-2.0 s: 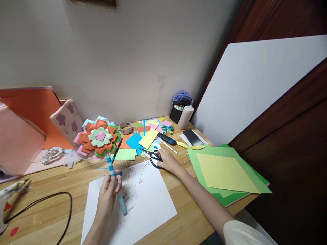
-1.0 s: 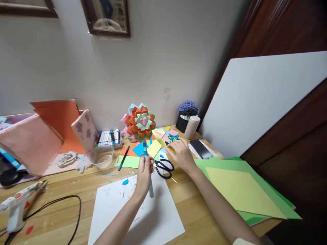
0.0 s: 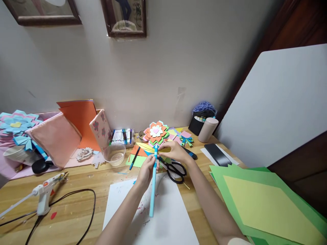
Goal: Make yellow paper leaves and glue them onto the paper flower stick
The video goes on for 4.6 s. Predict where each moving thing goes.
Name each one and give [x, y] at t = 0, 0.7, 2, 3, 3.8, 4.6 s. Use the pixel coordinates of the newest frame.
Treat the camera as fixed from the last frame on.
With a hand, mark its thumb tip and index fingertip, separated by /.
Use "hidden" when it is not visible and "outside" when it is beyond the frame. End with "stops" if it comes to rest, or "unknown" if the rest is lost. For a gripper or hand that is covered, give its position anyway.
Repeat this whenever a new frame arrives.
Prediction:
layered paper flower on blue stick: [156, 138] [151, 142] [154, 138] [148, 137] [150, 138] [156, 156]
pleated yellow paper leaves: [149, 148] [146, 152] [143, 146] [139, 147] [157, 147] [164, 145]
left hand: [157, 156]/[159, 159] [157, 159]/[156, 160] [154, 154]/[154, 151] [149, 153]/[150, 149] [153, 155]/[151, 147] [158, 165]/[156, 165]
right hand: [160, 154]/[158, 151] [157, 155]/[156, 153] [162, 149]/[160, 146] [157, 147]/[156, 143] [153, 149]/[153, 147] [161, 150]/[161, 145]

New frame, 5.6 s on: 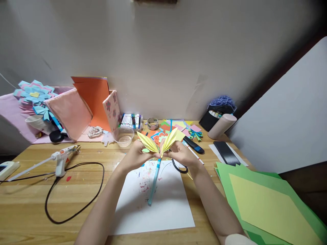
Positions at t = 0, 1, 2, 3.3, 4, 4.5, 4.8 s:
layered paper flower on blue stick: [159, 158] [159, 158] [159, 158] [163, 146] [165, 124] stops
pleated yellow paper leaves: [160, 146] [154, 151] [152, 152] [180, 128] [186, 127] [179, 132] [173, 135]
left hand: [162, 156]/[161, 155] [158, 165]/[158, 158] [157, 165]/[159, 159] [163, 160]/[160, 161] [171, 146]/[166, 146] [172, 147]/[166, 147] [169, 146]/[164, 141]
right hand: [162, 156]/[160, 154] [157, 161]/[154, 163] [155, 163]/[152, 165] [188, 131]/[187, 127] [178, 132]/[179, 129] [175, 133]/[173, 128] [173, 132]/[171, 129]

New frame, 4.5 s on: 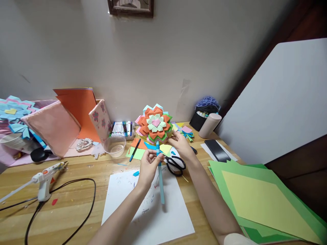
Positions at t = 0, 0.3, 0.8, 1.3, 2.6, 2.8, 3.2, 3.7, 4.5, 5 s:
layered paper flower on blue stick: [156, 131] [154, 131] [154, 130] [151, 131] [61, 159] outside outside outside [29, 164] [32, 163]
pleated yellow paper leaves: [169, 137] [163, 141] [151, 142] [149, 142] [148, 162] stops
white hot glue gun: [46, 179] [46, 179] [46, 179] [46, 179] [46, 179] [46, 179] [42, 187] [54, 171] [71, 184] [74, 182]
left hand: [163, 154]/[158, 154] [161, 153]/[156, 147] [160, 152]/[157, 147] [159, 151]/[155, 148] [56, 200]/[72, 192] outside/[2, 235] outside outside [21, 205]/[37, 204] [22, 206]/[38, 203]
right hand: [165, 138]/[163, 133] [163, 138]/[161, 134] [161, 138]/[160, 134] [159, 141]/[158, 135] [153, 159]/[154, 160] [145, 157]/[149, 151] [30, 204]/[44, 192] [33, 187]/[37, 191] [51, 203]/[60, 209] [52, 201]/[63, 213]

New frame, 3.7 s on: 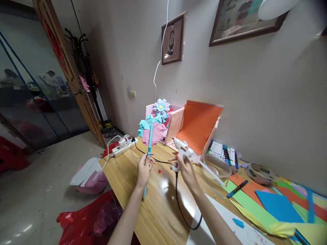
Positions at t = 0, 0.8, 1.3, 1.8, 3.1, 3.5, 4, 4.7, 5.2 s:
layered paper flower on blue stick: [151, 135] [174, 138] [175, 139] [176, 139] [191, 127] [274, 134] [300, 143] outside outside
pleated yellow paper leaves: [275, 228] [275, 228] [275, 228] [275, 228] [275, 228] [278, 222] [296, 217] outside outside
white hot glue gun: [182, 151] [194, 170] [194, 170] [194, 169] [161, 148] stops
left hand: [150, 155]/[153, 154] [169, 160]/[171, 165] [169, 160]/[171, 165] [170, 160]/[171, 163] [194, 163]/[194, 159] [276, 173]/[268, 170] [304, 181]/[293, 180] outside outside
right hand: [178, 155]/[172, 157] [190, 175]/[186, 182] [190, 174]/[187, 187] [190, 175]/[188, 190] [181, 169]/[180, 167] [302, 224]/[313, 238] [320, 212]/outside outside outside

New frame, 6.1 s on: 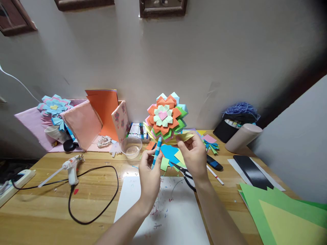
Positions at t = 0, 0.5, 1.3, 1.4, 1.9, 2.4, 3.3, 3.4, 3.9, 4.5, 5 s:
layered paper flower on blue stick: [163, 125] [162, 125] [161, 125] [161, 126] [158, 125] [159, 125] [155, 123] [155, 124] [152, 125] stops
pleated yellow paper leaves: [175, 139] [172, 140] [166, 141] [166, 141] [160, 140] [157, 140] [152, 141] [152, 141] [147, 141] [148, 139] [147, 138]
left hand: [161, 153]/[159, 151] [160, 153]/[158, 152] [160, 153]/[158, 152] [160, 153]/[158, 152] [159, 153]/[157, 153] [159, 154]/[157, 153] [157, 153]/[154, 152] [156, 153]/[154, 151] [155, 153]/[153, 151] [158, 155]/[154, 148] [156, 152]/[153, 152]
right hand: [177, 138]/[179, 138] [176, 139]/[179, 139] [175, 136]/[175, 135] [176, 136]/[175, 133] [170, 137]/[167, 130] [163, 142]/[157, 136] [160, 144]/[153, 143] [159, 145]/[152, 143] [153, 148]/[150, 145] [152, 149]/[149, 142] [151, 150]/[149, 145]

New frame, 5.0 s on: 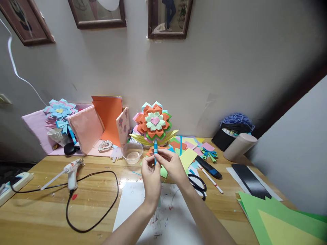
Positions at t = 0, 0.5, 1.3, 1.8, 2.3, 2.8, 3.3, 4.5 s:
layered paper flower on blue stick: [155, 129] [155, 129] [146, 134] [147, 134] [149, 134] [149, 135] [148, 135] [144, 136]
pleated yellow paper leaves: [158, 142] [156, 142] [151, 146] [152, 146] [152, 147] [152, 147] [152, 147] [149, 146]
left hand: [160, 158]/[156, 157] [159, 159]/[156, 158] [151, 150]/[151, 154] [150, 150]/[152, 150] [150, 149]/[153, 153] [151, 150]/[154, 155] [154, 152]/[156, 152] [150, 150]/[150, 151]
right hand: [155, 155]/[152, 151] [154, 157]/[150, 155] [150, 161]/[146, 166] [151, 161]/[148, 167] [151, 160]/[147, 166] [151, 160]/[148, 167] [150, 160]/[148, 167] [147, 160]/[149, 168]

